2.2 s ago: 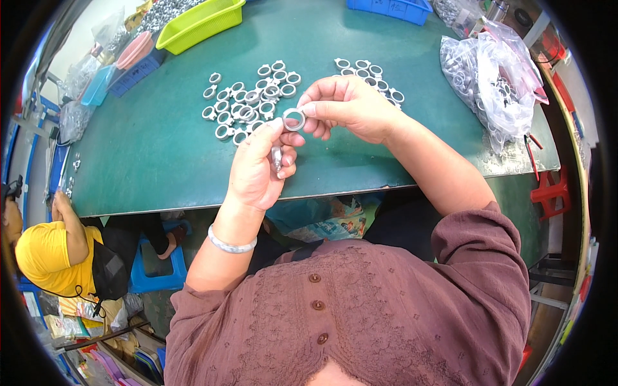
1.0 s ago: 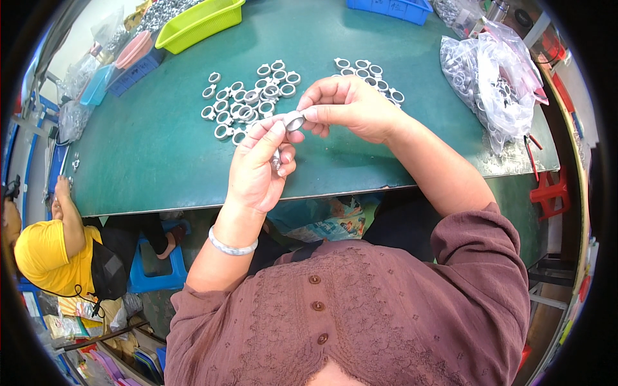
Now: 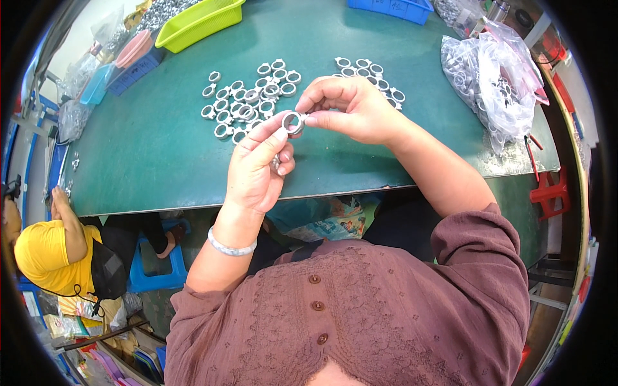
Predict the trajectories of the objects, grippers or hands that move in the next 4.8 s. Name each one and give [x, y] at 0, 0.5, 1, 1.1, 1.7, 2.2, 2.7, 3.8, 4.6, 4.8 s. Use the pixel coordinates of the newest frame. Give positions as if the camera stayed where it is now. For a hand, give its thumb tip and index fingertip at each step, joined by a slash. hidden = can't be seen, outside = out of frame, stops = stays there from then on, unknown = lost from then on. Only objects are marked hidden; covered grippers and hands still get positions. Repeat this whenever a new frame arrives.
silver metal ring clamp: [293, 123] [292, 123] [296, 124] [298, 125] [303, 127] stops
bunch of silver ring clamps: [275, 163] [274, 164] [274, 159] [274, 158] [273, 152] [272, 150] [287, 169] [290, 166] stops
left hand: [282, 131]/[288, 114] [281, 130]/[288, 112] [288, 135]/[287, 113] [292, 137]/[289, 113] [300, 145]/[292, 119] [295, 140]/[289, 115] [287, 132]/[300, 123] [283, 126]/[307, 125] stops
right hand: [312, 122]/[303, 114] [314, 124]/[305, 114] [315, 120]/[304, 111] [315, 119]/[302, 110] [317, 120]/[305, 114] [317, 120]/[304, 109] [313, 113]/[307, 109] [312, 104]/[301, 106] [312, 111]/[300, 110] [314, 112]/[301, 111]

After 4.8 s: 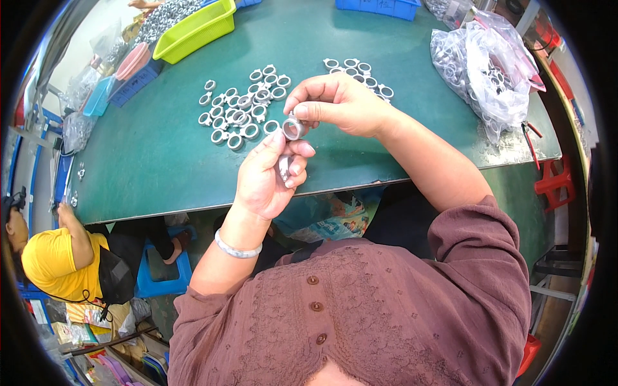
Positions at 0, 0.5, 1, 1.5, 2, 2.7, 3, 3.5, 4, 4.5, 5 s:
silver metal ring clamp: [292, 128] [295, 133] [295, 132] [440, 59] hidden hidden hidden hidden hidden hidden hidden
bunch of silver ring clamps: [285, 168] [286, 170] [287, 171] [259, 209] [264, 227] hidden hidden hidden hidden hidden hidden
silver metal ring clamp: [271, 127] [271, 127] [271, 127] [271, 127] [271, 127] [271, 127] [275, 129] [263, 133] [261, 137] stops
left hand: [274, 131]/[297, 131] [281, 131]/[305, 130] [282, 133]/[308, 132] [260, 182]/[276, 180] [263, 211]/[273, 209] [255, 165]/[255, 157] [273, 175]/[273, 163] [269, 208]/[267, 190] [272, 152]/[261, 126] [273, 152]/[265, 141] [275, 152]/[263, 144]
right hand: [299, 113]/[288, 113] [298, 117]/[291, 116] [300, 115]/[292, 115] [451, 51]/[443, 46] [505, 43]/[513, 45] [313, 116]/[294, 112] [297, 123]/[281, 124] [276, 141]/[275, 136] [273, 143]/[270, 142] [270, 137]/[265, 132] [274, 128]/[270, 127]

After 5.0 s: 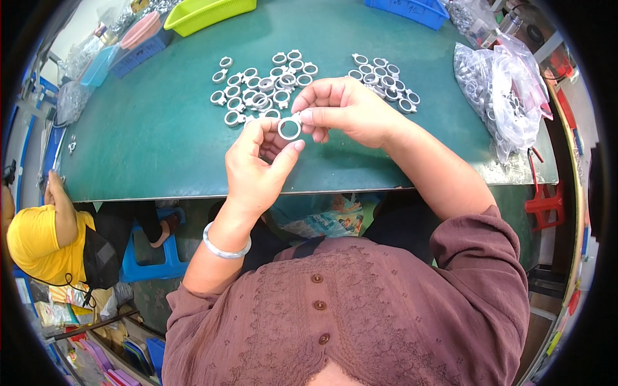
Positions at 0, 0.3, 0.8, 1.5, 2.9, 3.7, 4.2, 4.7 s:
silver metal ring clamp: [289, 128] [291, 131] [288, 131] [255, 146] hidden [271, 162] [269, 159] [268, 155]
silver metal ring clamp: [281, 96] [281, 96] [281, 96] [281, 97] [286, 126] [290, 125] [295, 130] [296, 129]
left hand: [298, 143]/[286, 133] [289, 136]/[288, 125] [294, 145]/[265, 107] [250, 123]/[261, 117] [273, 125]/[279, 127] [273, 126]/[287, 127] [279, 130]/[286, 124] [265, 125]/[285, 120]
right hand: [304, 118]/[298, 116] [305, 120]/[297, 116] [305, 125]/[292, 111] [303, 109]/[289, 96] [296, 126]/[288, 121] [297, 107]/[299, 120] [300, 113]/[294, 119] [303, 116]/[291, 113]

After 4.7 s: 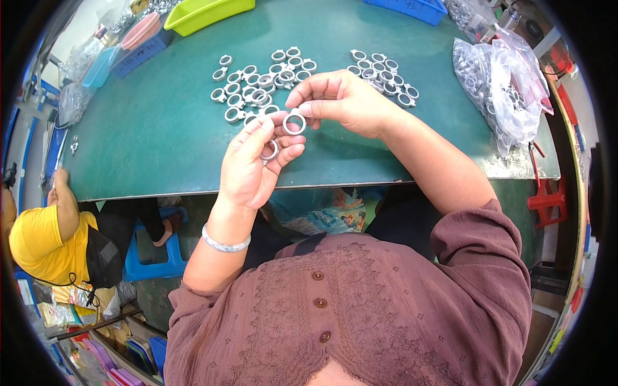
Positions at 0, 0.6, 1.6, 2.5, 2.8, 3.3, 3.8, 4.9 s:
silver metal ring clamp: [267, 150] [272, 153] hidden [265, 147] [263, 149] [260, 149] [270, 165] [259, 148]
silver metal ring clamp: [271, 111] [271, 111] [276, 115] [283, 121] stops
left hand: [264, 119]/[285, 115] [274, 125]/[289, 122] [265, 129]/[261, 115] [293, 134]/[279, 108] [295, 137]/[286, 111] [289, 133]/[284, 114] [276, 127]/[284, 120] [288, 137]/[266, 104]
right hand: [301, 110]/[290, 108] [300, 112]/[287, 108] [291, 121]/[290, 117] [297, 117]/[286, 108] [297, 113]/[285, 106] [298, 111]/[285, 107] [297, 109]/[285, 106] [302, 114]/[285, 100]

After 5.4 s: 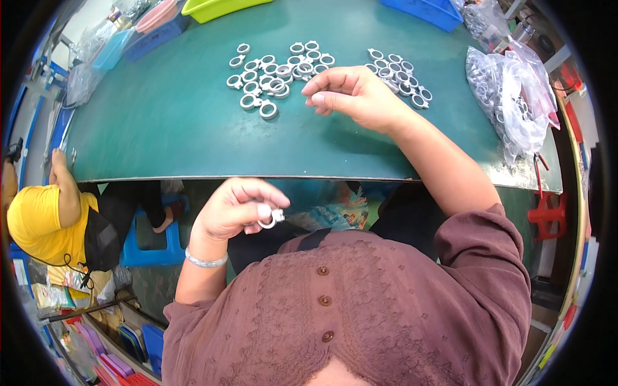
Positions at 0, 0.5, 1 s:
left hand: [269, 208]/[283, 200] [246, 127]/[249, 123] [314, 185]/[313, 184]

